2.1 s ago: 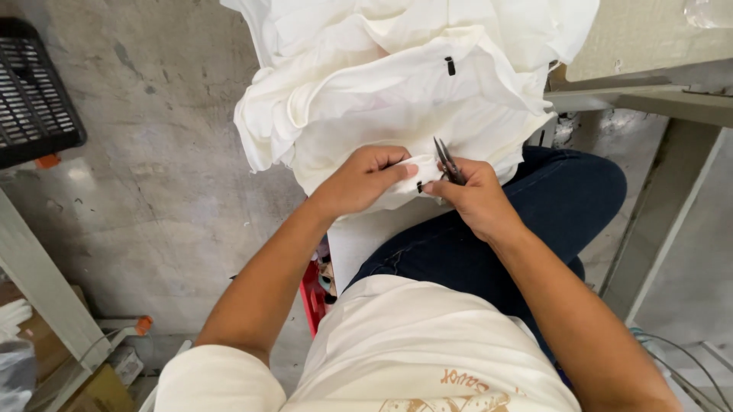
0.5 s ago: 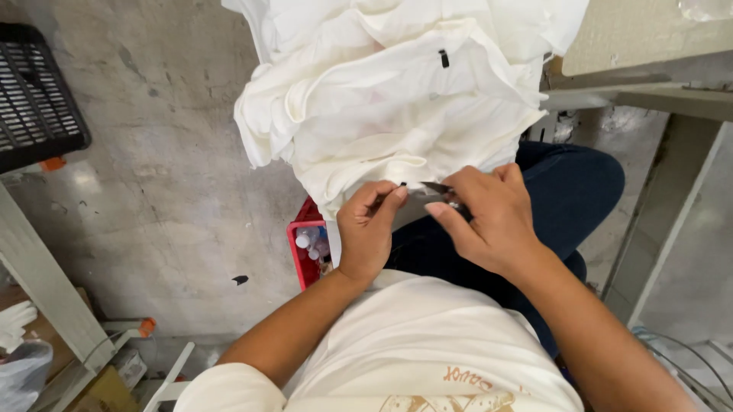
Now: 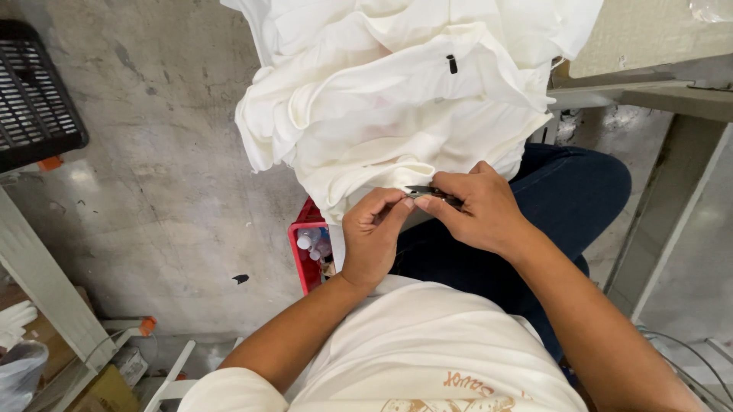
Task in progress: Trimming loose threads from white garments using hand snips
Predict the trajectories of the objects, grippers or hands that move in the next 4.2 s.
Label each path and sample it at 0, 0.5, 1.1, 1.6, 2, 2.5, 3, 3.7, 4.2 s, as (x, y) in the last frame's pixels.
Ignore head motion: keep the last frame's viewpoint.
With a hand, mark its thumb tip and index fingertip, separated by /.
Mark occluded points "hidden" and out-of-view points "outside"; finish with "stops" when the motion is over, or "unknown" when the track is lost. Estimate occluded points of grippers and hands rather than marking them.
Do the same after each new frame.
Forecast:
black metal thread snips: (433, 193) (430, 194) (434, 195) (432, 195) (435, 190) (440, 182) (461, 151) (467, 158) (481, 149)
white garment with black tag: (392, 172) (391, 172) (394, 171) (392, 171) (392, 171) (407, 176) (411, 162) (414, 156) (418, 149)
left hand: (409, 198)/(410, 201) (411, 200)/(411, 202) (410, 197)/(408, 200) (410, 198)/(408, 201) (408, 196)/(406, 197) (417, 212)/(410, 176) (411, 162)/(407, 178) (413, 158)/(402, 185) (406, 149)/(401, 177)
right hand: (421, 202)/(441, 207) (423, 201)/(441, 214) (421, 202)/(440, 208) (422, 201)/(439, 210) (446, 182)/(452, 203) (424, 188)/(419, 181) (433, 160)/(434, 153) (432, 169)/(436, 157) (439, 160)/(443, 151)

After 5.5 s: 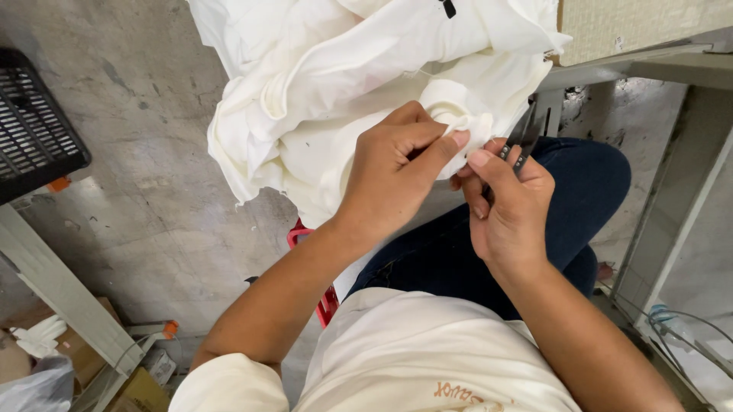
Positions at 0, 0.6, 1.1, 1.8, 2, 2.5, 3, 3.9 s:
black metal thread snips: (522, 142) (524, 145) (505, 138) (493, 169) outside outside (509, 118) outside
white garment with black tag: (456, 128) (456, 131) (440, 146) (404, 180) (399, 223) (399, 223) (399, 223) (431, 371)
pile of white garments: (366, 40) (366, 40) (366, 40) (366, 40) (366, 40) (366, 40) (374, 24) (546, 251)
left hand: (462, 134)/(431, 176) (459, 139)/(429, 175) (436, 142)/(437, 152) (189, 170)/(222, 186) (241, 205)/(190, 177) (344, 195)/(348, 181) (316, 131)/outside (474, 313)/(500, 298)
right hand: (477, 156)/(479, 169) (472, 159)/(484, 154) (462, 150)/(469, 143) (463, 180)/(463, 177) outside outside (488, 148)/(550, 61) outside

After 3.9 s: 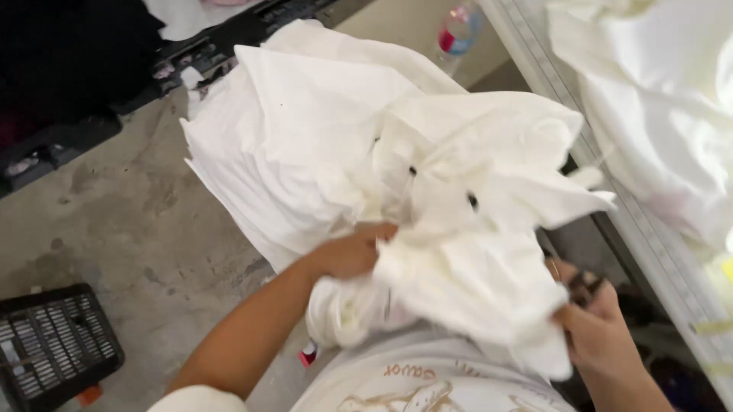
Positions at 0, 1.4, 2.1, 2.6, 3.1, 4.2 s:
black metal thread snips: (578, 286) (498, 258) (509, 264) (513, 269) (515, 260) (511, 250)
white garment with black tag: (384, 307) (449, 254) (452, 255) (454, 256) (450, 257) (455, 252)
pile of white garments: (384, 172) (384, 154) stops
left hand: (397, 254)/(415, 242) (432, 231)/(439, 226) (469, 272)/(466, 281) (461, 275)/(460, 282) (436, 260)/(437, 269) (442, 248)/(447, 265)
right hand: (540, 300)/(542, 287) (463, 265)/(466, 252) (474, 262)/(482, 265) (479, 269)/(485, 267) (480, 263)/(485, 262) (481, 261)/(482, 251)

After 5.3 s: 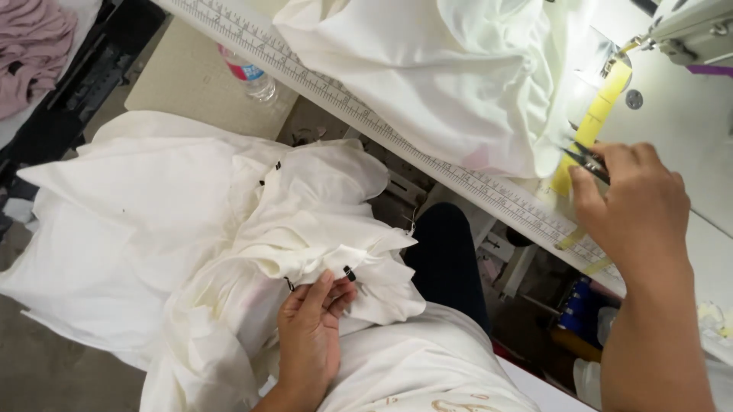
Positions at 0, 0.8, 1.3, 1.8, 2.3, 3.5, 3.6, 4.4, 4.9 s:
black metal thread snips: (588, 161) (401, 297) (403, 309) (403, 319) (406, 325) (414, 282) (415, 287) (419, 266) (405, 264)
white garment with black tag: (341, 265) (340, 273) (345, 276) (348, 276) (348, 276) (347, 282) (347, 281) (355, 284) (362, 292)
left hand: (328, 275)/(332, 280) (340, 281)/(352, 287) (346, 285)/(347, 301) (344, 288)/(343, 302) (339, 291)/(352, 297) (331, 297)/(337, 299) (331, 297)/(337, 303) (351, 329)/(350, 337) (339, 297)/(343, 303)
right hand: (579, 173)/(594, 151) (363, 281)/(362, 280) (361, 287)/(359, 284) (364, 291)/(360, 291) (366, 298)/(362, 291) (381, 280)/(375, 274) (382, 283)/(379, 278) (384, 270)/(385, 270) (375, 274)/(377, 280)

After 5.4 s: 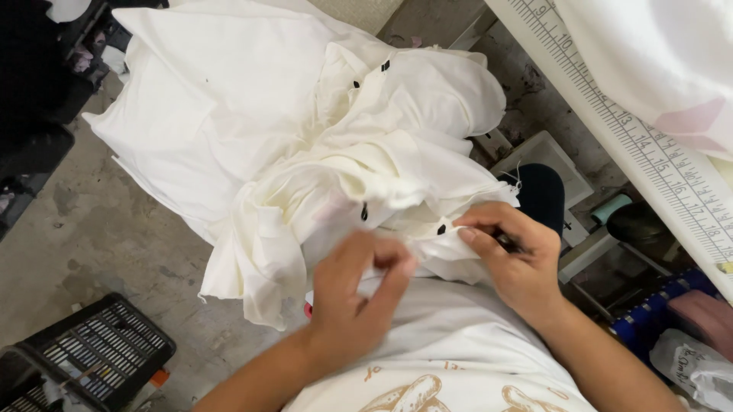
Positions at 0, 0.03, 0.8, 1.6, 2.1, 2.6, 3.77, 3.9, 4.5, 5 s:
black metal thread snips: (505, 240) (509, 248) (475, 277) (480, 275) (478, 259) (453, 268) (497, 241) (502, 238) (485, 251) (489, 274)
white garment with black tag: (438, 239) (433, 242) (413, 241) (415, 242) (420, 240) (424, 239) (428, 244) (432, 241) (438, 265) (430, 231)
left hand: (415, 259)/(411, 258) (414, 264)/(415, 280) (420, 268)/(416, 274) (395, 256)/(389, 288) (417, 270)/(416, 277) (426, 276)/(419, 282) (429, 276)/(419, 284) (423, 269)/(419, 276) (422, 273)/(423, 256) (428, 244)/(412, 250)
right hand: (460, 229)/(456, 223) (460, 234)/(456, 228) (432, 261)/(430, 229) (436, 255)/(428, 244) (448, 276)/(468, 238) (445, 277)/(457, 282) (473, 254)/(483, 285) (511, 240)/(488, 256) (450, 252)/(443, 247) (451, 267)/(451, 247)

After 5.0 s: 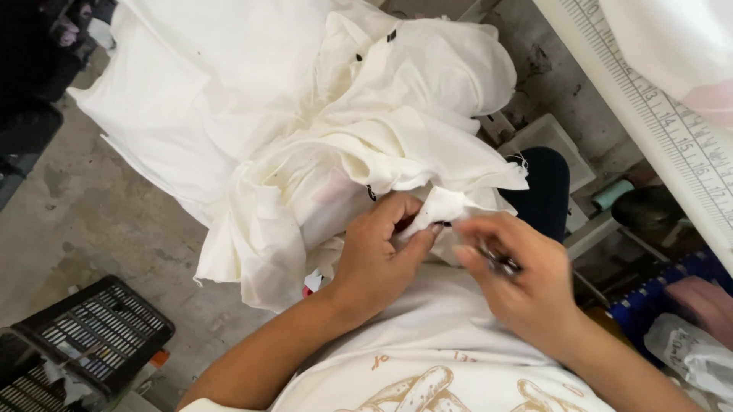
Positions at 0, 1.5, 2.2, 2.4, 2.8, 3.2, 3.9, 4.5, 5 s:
black metal thread snips: (498, 259) (493, 219) (475, 228) (449, 214) (473, 238) (444, 237) (462, 231) (509, 207) (521, 202)
white garment with black tag: (438, 213) (435, 222) (417, 213) (401, 216) (420, 217) (415, 217) (420, 218) (428, 235) (428, 235)
left hand: (435, 226)/(418, 233) (427, 216)/(427, 231) (403, 222)/(394, 238) (409, 237)/(404, 244) (413, 236)/(414, 247) (420, 246)/(418, 260) (422, 245)/(419, 257) (378, 172)/(377, 180) (382, 154)/(380, 169)
right hand: (459, 250)/(459, 230) (448, 234)/(452, 230) (421, 226)/(427, 174) (417, 210)/(425, 213) (456, 254)/(462, 219) (442, 249)/(460, 245) (458, 236)/(472, 252) (508, 220)/(492, 223) (521, 219)/(500, 225)

